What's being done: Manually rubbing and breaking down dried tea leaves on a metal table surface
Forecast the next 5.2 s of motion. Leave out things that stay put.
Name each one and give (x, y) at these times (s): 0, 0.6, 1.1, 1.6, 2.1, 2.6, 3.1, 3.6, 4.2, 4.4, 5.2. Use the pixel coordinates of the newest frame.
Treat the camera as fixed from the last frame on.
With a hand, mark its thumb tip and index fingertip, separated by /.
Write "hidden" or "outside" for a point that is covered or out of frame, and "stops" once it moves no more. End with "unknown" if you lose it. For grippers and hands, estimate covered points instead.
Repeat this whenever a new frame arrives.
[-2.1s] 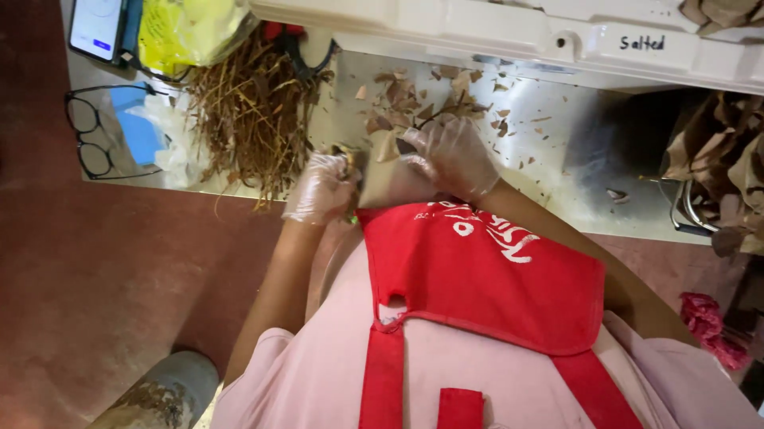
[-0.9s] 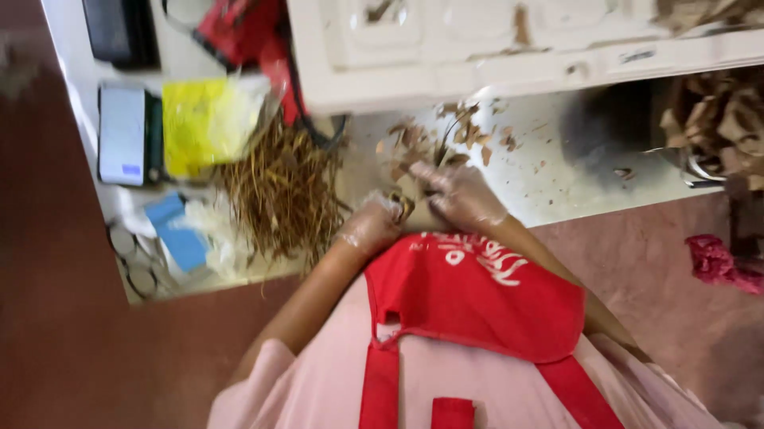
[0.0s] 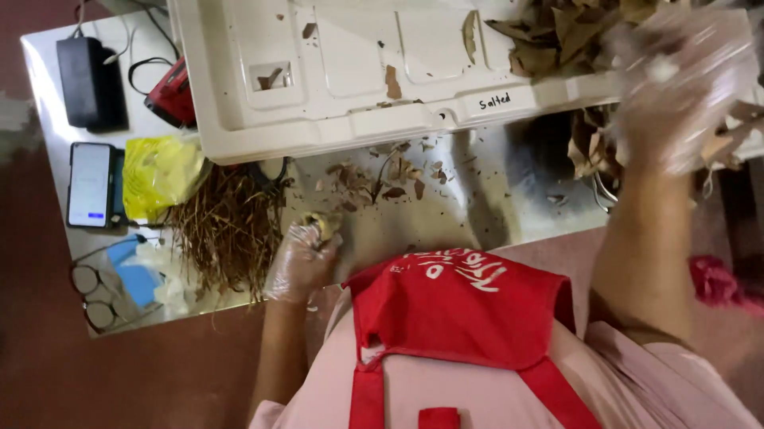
crumpled bunch of dried leaves: (320, 225) (307, 218) (327, 227) (340, 203) (367, 195) (403, 204) (354, 199) (368, 195) (354, 186) (364, 190) (362, 184)
brown dried leaf piece: hidden (410, 187) (399, 173) (427, 166) (418, 169) (407, 178) (396, 198) (394, 193) (393, 187) (395, 188) (399, 186)
left hand: (337, 234)/(342, 228) (317, 213)/(309, 206) (335, 218)/(326, 209) (360, 214)/(359, 211) (385, 210)/(377, 210) (414, 223)/(402, 227) (367, 209)/(361, 208) (371, 221)/(374, 215) (366, 204)/(363, 196) (372, 195)/(377, 211) (369, 202)/(374, 206)
right hand: (646, 9)/(659, 29) (422, 188)/(408, 180) (390, 207)/(389, 200) (426, 169)/(420, 161) (416, 178)/(408, 167) (416, 172)/(395, 163) (419, 193)/(411, 191) (419, 170)/(431, 163) (417, 183)/(402, 176) (415, 189)/(397, 181) (419, 200)/(409, 201)

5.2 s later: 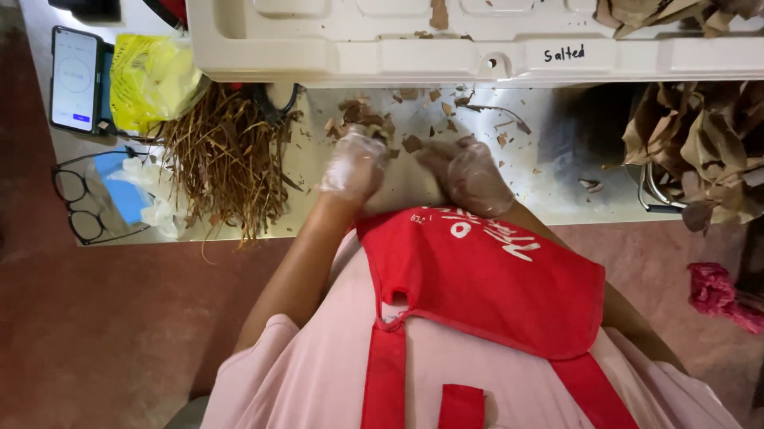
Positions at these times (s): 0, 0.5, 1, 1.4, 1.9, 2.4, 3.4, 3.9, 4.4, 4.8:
crumpled bunch of dried leaves: (374, 135) (400, 145) (380, 128) (392, 157) (391, 156) (372, 149) (401, 152) (393, 145) (347, 166) (320, 158)
brown dried leaf piece: (414, 144) (437, 151) (432, 150) (414, 144) (413, 147) (407, 153) (422, 152) (417, 151) (409, 150) (399, 147)
left hand: (378, 155)/(383, 161) (388, 166)/(386, 170) (377, 149)/(377, 157) (383, 178)/(389, 175) (385, 173)/(390, 172) (384, 165)/(385, 161) (388, 166)/(391, 170) (383, 165)/(389, 166) (361, 180)/(352, 184) (329, 170)/(329, 166)
right hand: (433, 164)/(422, 163) (449, 148)/(459, 148) (448, 157)/(429, 156) (412, 151)/(431, 141) (408, 152)/(431, 143) (418, 154)/(427, 148) (436, 157)/(428, 155) (436, 157)/(417, 150) (402, 156)/(415, 134) (370, 136)/(374, 116)

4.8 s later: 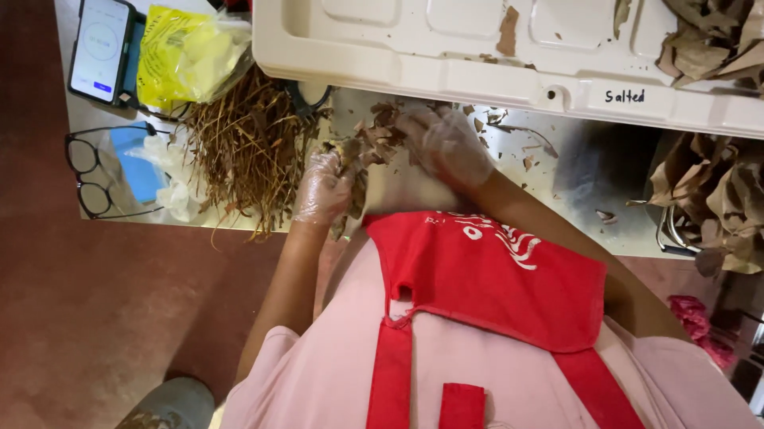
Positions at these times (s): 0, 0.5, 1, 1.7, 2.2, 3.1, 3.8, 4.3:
crumpled bunch of dried leaves: (347, 158) (358, 156) (409, 152) (374, 135) (379, 156) (430, 176) (430, 173) (383, 165)
brown dried leaf piece: (427, 157) (414, 151) (424, 154) (419, 157) (438, 176) (456, 188) (455, 188) (446, 175)
left hand: (354, 172)/(355, 168) (371, 177)/(374, 168) (410, 168)/(410, 171) (380, 156)/(383, 152) (389, 176)/(389, 169) (426, 189)/(424, 183) (421, 187)/(423, 191) (389, 184)/(389, 171)
right hand: (402, 143)/(408, 123) (411, 146)/(412, 138) (426, 157)/(422, 144) (438, 154)/(433, 143) (451, 198)/(446, 194) (459, 191)/(469, 190) (458, 192)/(467, 194) (451, 189)/(466, 181)

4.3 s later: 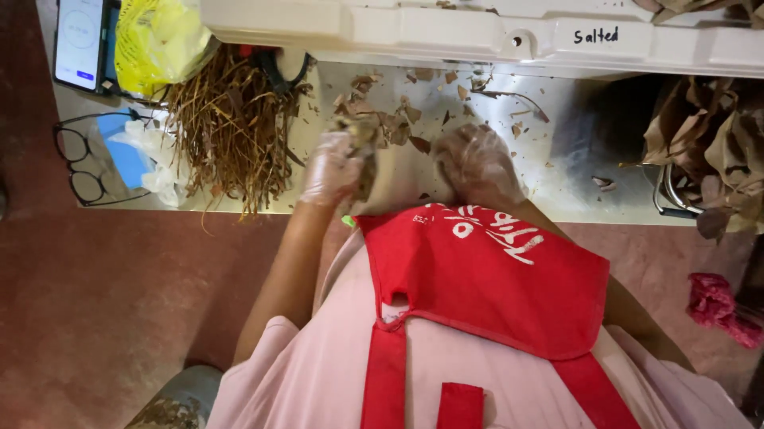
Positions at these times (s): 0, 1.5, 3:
crumpled bunch of dried leaves: (362, 141) (376, 132) (357, 149)
brown dried leaf piece: (423, 144) (391, 135) (414, 149)
left hand: (370, 160)/(369, 146) (374, 150)/(381, 139) (356, 157)/(352, 143)
right hand: (428, 158)/(444, 150) (379, 134)/(372, 129) (428, 147)/(420, 139)

